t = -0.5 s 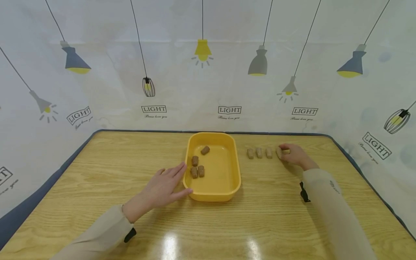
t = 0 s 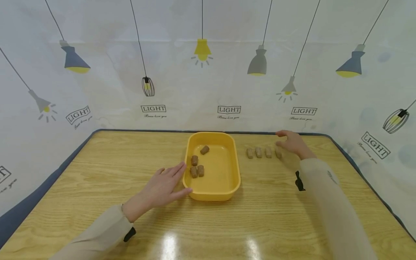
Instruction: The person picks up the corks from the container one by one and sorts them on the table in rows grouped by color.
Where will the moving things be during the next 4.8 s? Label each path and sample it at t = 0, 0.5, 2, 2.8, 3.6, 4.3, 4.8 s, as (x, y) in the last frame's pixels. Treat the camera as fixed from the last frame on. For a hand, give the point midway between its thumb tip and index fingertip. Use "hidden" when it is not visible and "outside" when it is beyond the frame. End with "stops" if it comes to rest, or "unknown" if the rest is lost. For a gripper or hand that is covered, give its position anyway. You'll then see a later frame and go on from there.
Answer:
right hand: (273, 137) (255, 130) (211, 129) (205, 139) (205, 146) (204, 150) (206, 151)

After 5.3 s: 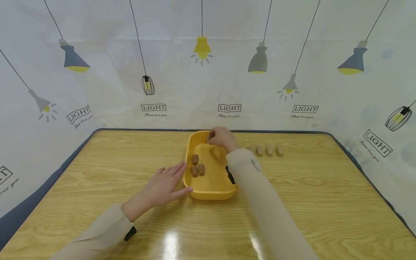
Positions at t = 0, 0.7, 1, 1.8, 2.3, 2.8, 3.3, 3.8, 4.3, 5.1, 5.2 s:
dark brown cork: (210, 138) (217, 135) (224, 138) (246, 152) (253, 159) (253, 165) stops
right hand: (210, 141) (217, 136) (223, 139) (244, 151) (252, 158) (252, 162) (252, 164) (253, 163) (254, 158) (236, 127) (233, 126)

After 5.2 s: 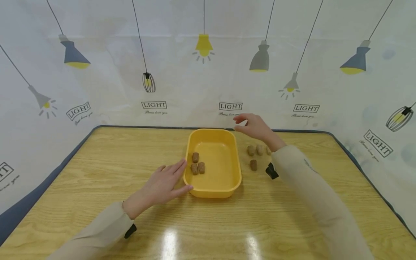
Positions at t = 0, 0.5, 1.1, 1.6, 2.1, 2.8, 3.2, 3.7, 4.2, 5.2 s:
dark brown cork: (196, 157) (196, 157) (196, 157) (196, 157) (196, 157) (196, 157) (195, 156) (198, 148) (206, 139) (234, 143)
right hand: (233, 124) (224, 124) (208, 129) (200, 138) (198, 149) (196, 154) (196, 156) (199, 148) (206, 140) (232, 143)

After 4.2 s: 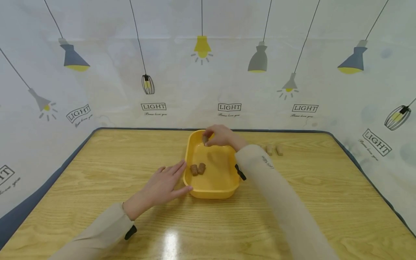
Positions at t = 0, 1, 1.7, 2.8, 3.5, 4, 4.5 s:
dark brown cork: (205, 140) (233, 144) (251, 150) (264, 164) stops
right hand: (205, 141) (231, 144) (249, 149) (261, 161) (261, 161) (259, 150) (246, 141)

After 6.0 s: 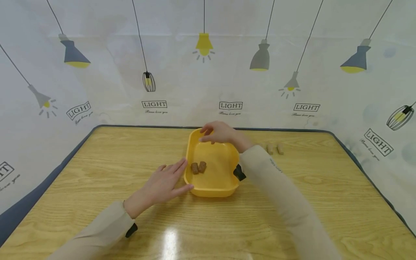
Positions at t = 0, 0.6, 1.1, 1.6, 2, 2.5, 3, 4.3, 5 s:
dark brown cork: (202, 167) (202, 167) (202, 167) (202, 167) (202, 166) (204, 159) (209, 144) (244, 147) (267, 155)
right hand: (201, 136) (201, 148) (201, 159) (200, 164) (201, 165) (203, 157) (209, 143) (242, 146) (264, 155)

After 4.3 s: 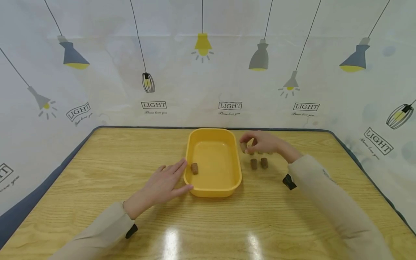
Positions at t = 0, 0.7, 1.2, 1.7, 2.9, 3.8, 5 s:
dark brown cork: (244, 147) (267, 155) (274, 162) stops
right hand: (241, 146) (263, 154) (270, 158) (271, 160) (261, 142) (227, 130) (197, 149)

